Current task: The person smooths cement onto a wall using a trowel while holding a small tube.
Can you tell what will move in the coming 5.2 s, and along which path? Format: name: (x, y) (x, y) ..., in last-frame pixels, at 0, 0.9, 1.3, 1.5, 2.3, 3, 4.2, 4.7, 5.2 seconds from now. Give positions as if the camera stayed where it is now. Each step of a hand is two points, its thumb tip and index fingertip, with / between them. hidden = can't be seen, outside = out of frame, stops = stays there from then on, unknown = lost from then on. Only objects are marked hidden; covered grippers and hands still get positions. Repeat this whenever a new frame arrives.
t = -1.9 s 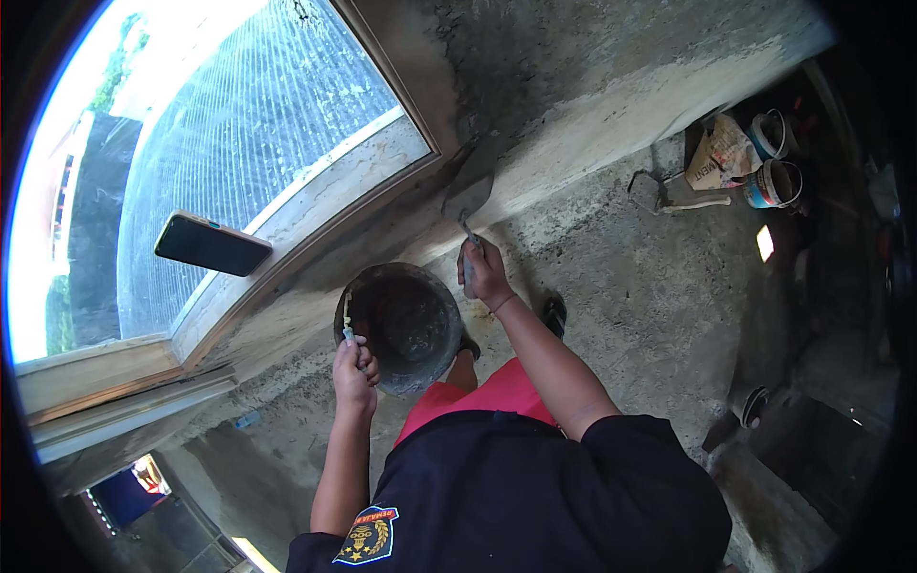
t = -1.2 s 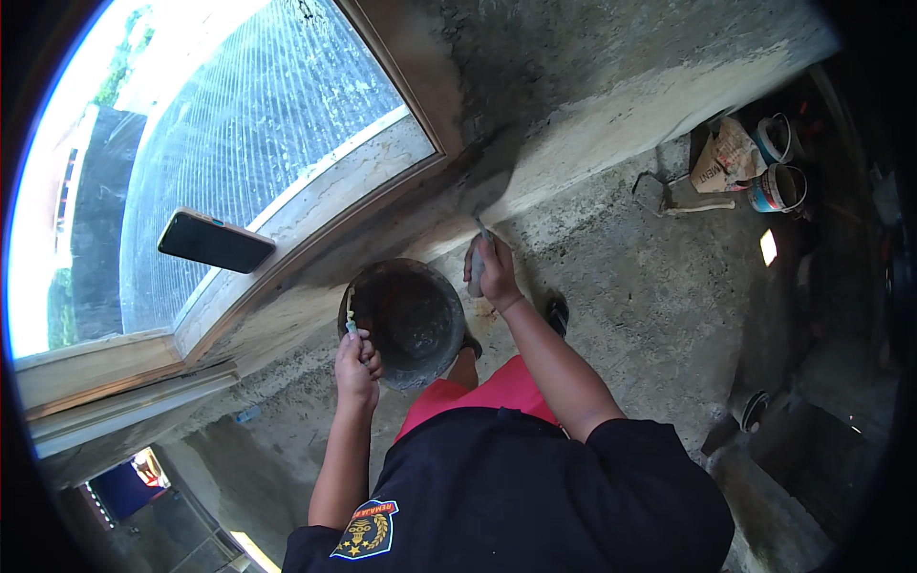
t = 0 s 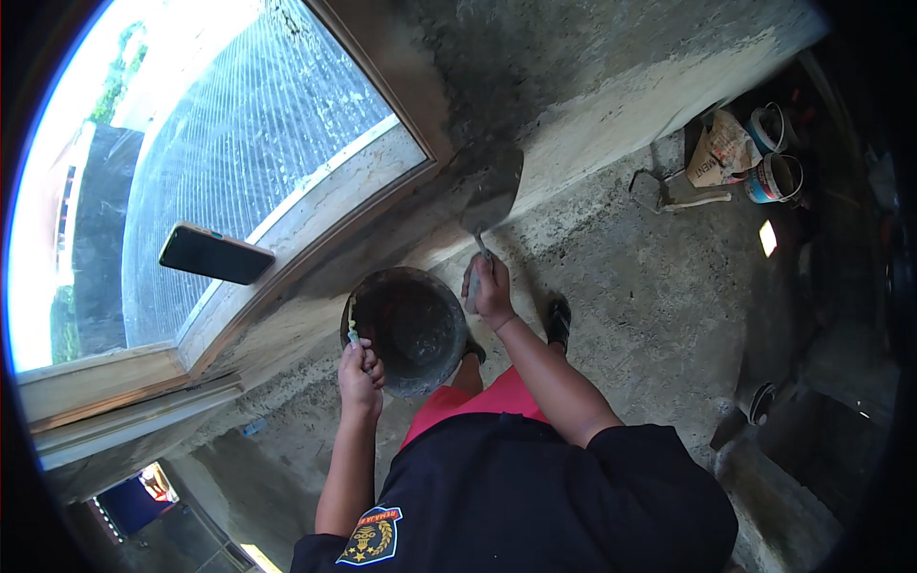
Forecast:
metal pointed trowel with gray handle: (484, 213) (442, 241) (469, 231) (470, 204) (460, 209) (469, 229) (439, 216) stops
left hand: (354, 341)/(367, 342) (350, 340)/(363, 342) (355, 336)/(368, 337) (357, 334)/(370, 336) (358, 334)/(371, 335) (356, 333)/(370, 336) (336, 354)/(348, 355) stops
right hand: (477, 253)/(470, 268) (455, 269)/(445, 289) (473, 267)/(471, 280) (474, 243)/(474, 257) (468, 245)/(464, 259) (473, 264)/(471, 279) (434, 240)/(412, 254) (430, 250)/(408, 267) (435, 244)/(414, 262)

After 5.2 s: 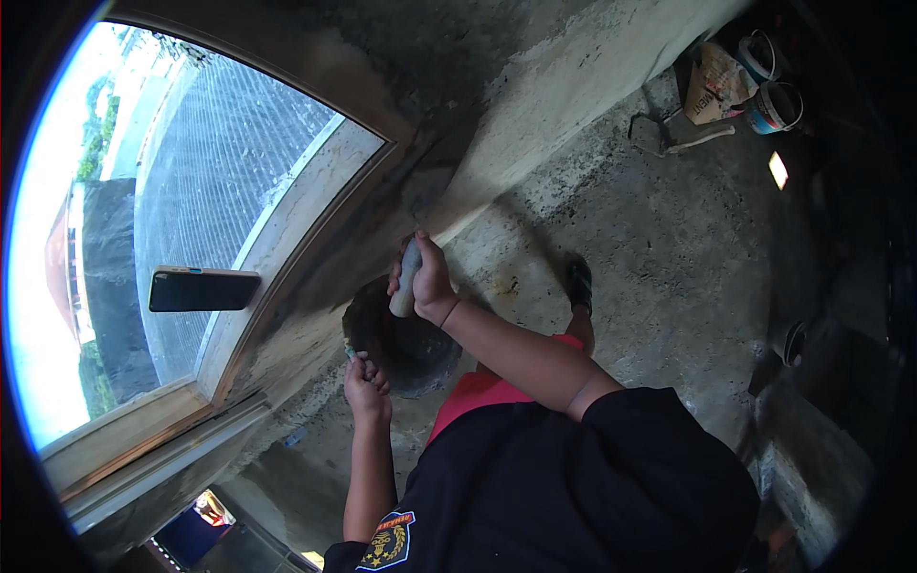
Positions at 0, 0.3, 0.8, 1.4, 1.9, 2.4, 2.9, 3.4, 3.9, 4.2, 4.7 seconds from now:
metal pointed trowel with gray handle: (424, 203) (437, 203) (437, 183) (540, 231) (546, 250) (538, 253) (501, 278) (559, 225) (589, 137) (560, 85) (557, 89)
black cement bucket with tube-grip handle: (404, 338) (404, 333) (408, 327) (418, 317) (477, 294) (498, 269) (472, 282) (455, 297) (473, 270) (492, 255) (490, 287)
left hand: (352, 355)/(364, 355) (350, 353)/(362, 352) (353, 347)/(366, 346) (377, 326)/(391, 325) (438, 293)/(454, 289) (479, 237)/(501, 239) (453, 246)/(476, 249) (422, 275)/(440, 273) (429, 261)/(447, 258) (443, 268)/(462, 262) (451, 296)/(467, 289)
right hand: (425, 229)/(407, 252) (437, 237)/(419, 258) (440, 220)/(425, 240) (560, 284)/(569, 276) (624, 240)/(607, 226) (569, 217)/(568, 217) (555, 243)/(538, 238) (631, 251)/(623, 225) (647, 175)/(638, 149) (629, 107)/(621, 89) (622, 110)/(615, 96)

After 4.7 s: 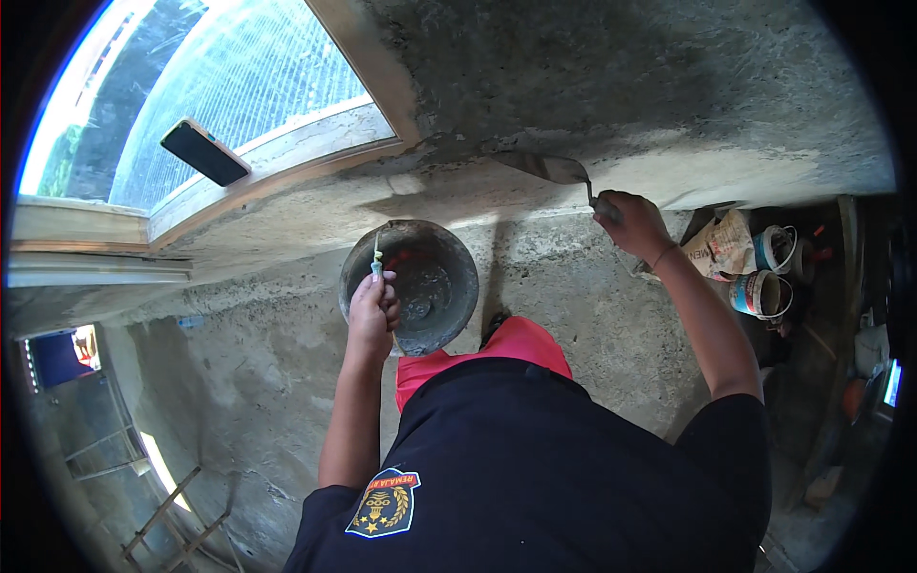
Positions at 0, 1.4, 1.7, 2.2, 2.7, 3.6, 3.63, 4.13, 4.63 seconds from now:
metal pointed trowel with gray handle: (560, 170) (554, 155) (572, 170) (552, 169) (534, 164) (537, 166) (541, 166) (518, 163) (539, 146)
right hand: (600, 217)/(603, 202) (600, 202)/(602, 185) (611, 216)/(613, 197) (592, 214)/(593, 197) (572, 211)/(574, 192) (582, 201)/(582, 182) (586, 200)/(586, 181) (570, 196)/(572, 182) (585, 187)/(585, 165)

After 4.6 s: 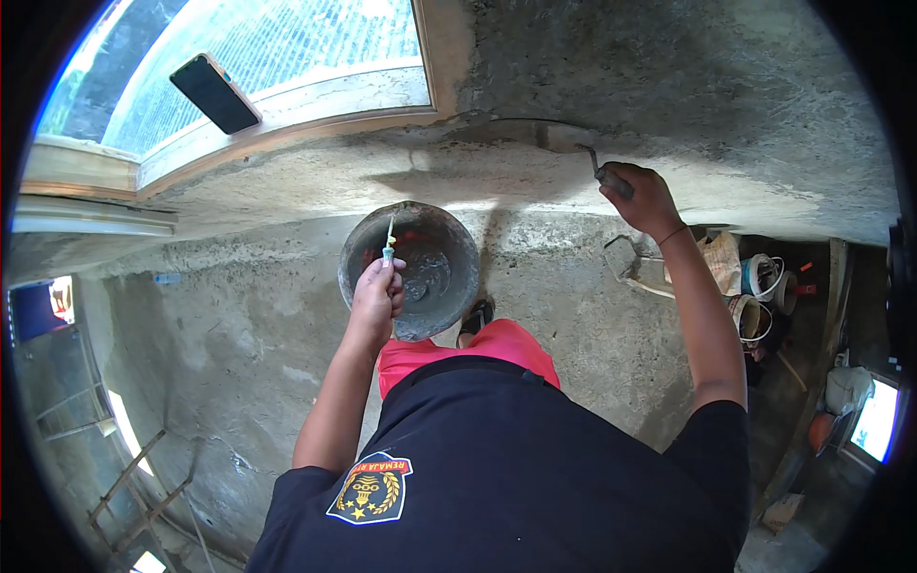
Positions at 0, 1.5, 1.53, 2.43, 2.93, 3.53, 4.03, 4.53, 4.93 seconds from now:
metal pointed trowel with gray handle: (563, 140) (510, 157) (508, 158) (552, 146) (549, 161) (541, 146) (533, 146) (517, 233) (444, 287)
black cement bucket with tube-grip handle: (410, 269) (405, 267) (405, 267) (389, 253) (380, 249) (392, 259) (398, 265) (401, 277) (400, 280)
left hand: (387, 259)/(401, 265) (388, 258)/(401, 264) (387, 257)/(400, 264) (376, 242)/(389, 249) (371, 240)/(382, 246) (370, 245)/(382, 252) (369, 251)/(382, 255) (363, 256)/(379, 260) (374, 255)/(388, 260)
right hand: (603, 189)/(605, 168) (557, 189)/(559, 176) (555, 193)/(557, 180) (604, 192)/(604, 174) (591, 216)/(592, 195) (588, 192)/(588, 177) (579, 190)/(581, 178) (575, 277)/(580, 251) (486, 280)/(483, 266)

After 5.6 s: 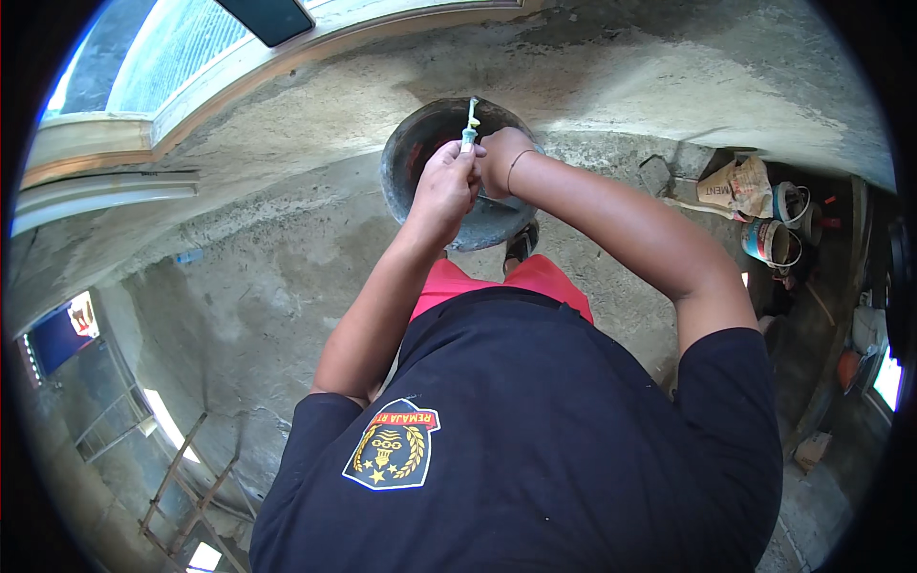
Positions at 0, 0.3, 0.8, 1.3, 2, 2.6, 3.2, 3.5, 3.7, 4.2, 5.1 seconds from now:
metal pointed trowel with gray handle: (490, 202) (486, 203) (478, 195) (541, 150) (584, 132) (582, 90) (555, 64) (564, 77) (572, 65) (546, 75) (563, 60)
black cement bucket with tube-grip handle: (461, 173) (464, 172) (473, 166) (469, 139) (475, 142) (466, 148) (457, 155) (462, 162) (463, 162) (457, 162) (450, 163)
left hand: (471, 145)/(484, 151) (472, 146)/(483, 152) (481, 139)/(493, 150) (455, 118)/(465, 125) (447, 129)/(459, 136) unknown
right hand: (499, 184)/(497, 173) (496, 177)/(500, 173) (517, 199)/(524, 192) (587, 190)/(585, 172) (609, 184)/(615, 165) (608, 139)/(614, 122) (587, 106)/(588, 91) (602, 116)/(602, 101) (610, 110)/(609, 95) (589, 112)/(589, 94) (600, 104)/(600, 87)

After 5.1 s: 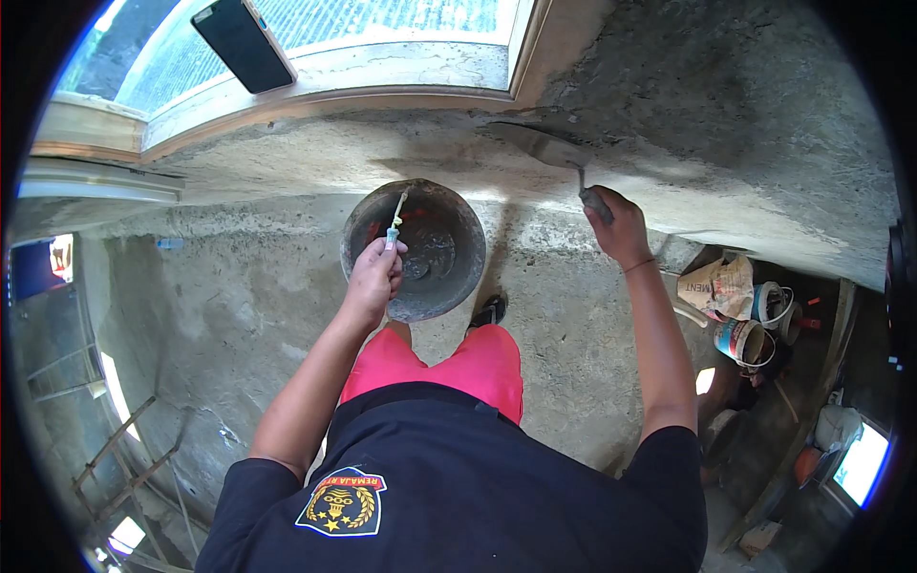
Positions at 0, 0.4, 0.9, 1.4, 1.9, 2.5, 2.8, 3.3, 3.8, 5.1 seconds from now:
metal pointed trowel with gray handle: (557, 153) (546, 173) (551, 176) (566, 176) (561, 167) (560, 151) (524, 162) (529, 157) (549, 143) (520, 153)
left hand: (393, 242)/(403, 249) (394, 239)/(405, 246) (395, 242)/(405, 249) (396, 244)/(405, 252) (401, 239)/(411, 247) (406, 241)/(415, 249) (404, 241)/(413, 249) (405, 235)/(414, 244) (405, 227)/(414, 237) (389, 234)/(397, 243)
right hand: (585, 208)/(590, 189) (573, 224)/(579, 203) (581, 227)/(586, 208) (593, 228)/(597, 209) (588, 221)/(592, 203) (591, 207)/(595, 186) (568, 207)/(571, 188) (568, 206)/(571, 188) (587, 196)/(589, 177) (558, 195)/(563, 185)

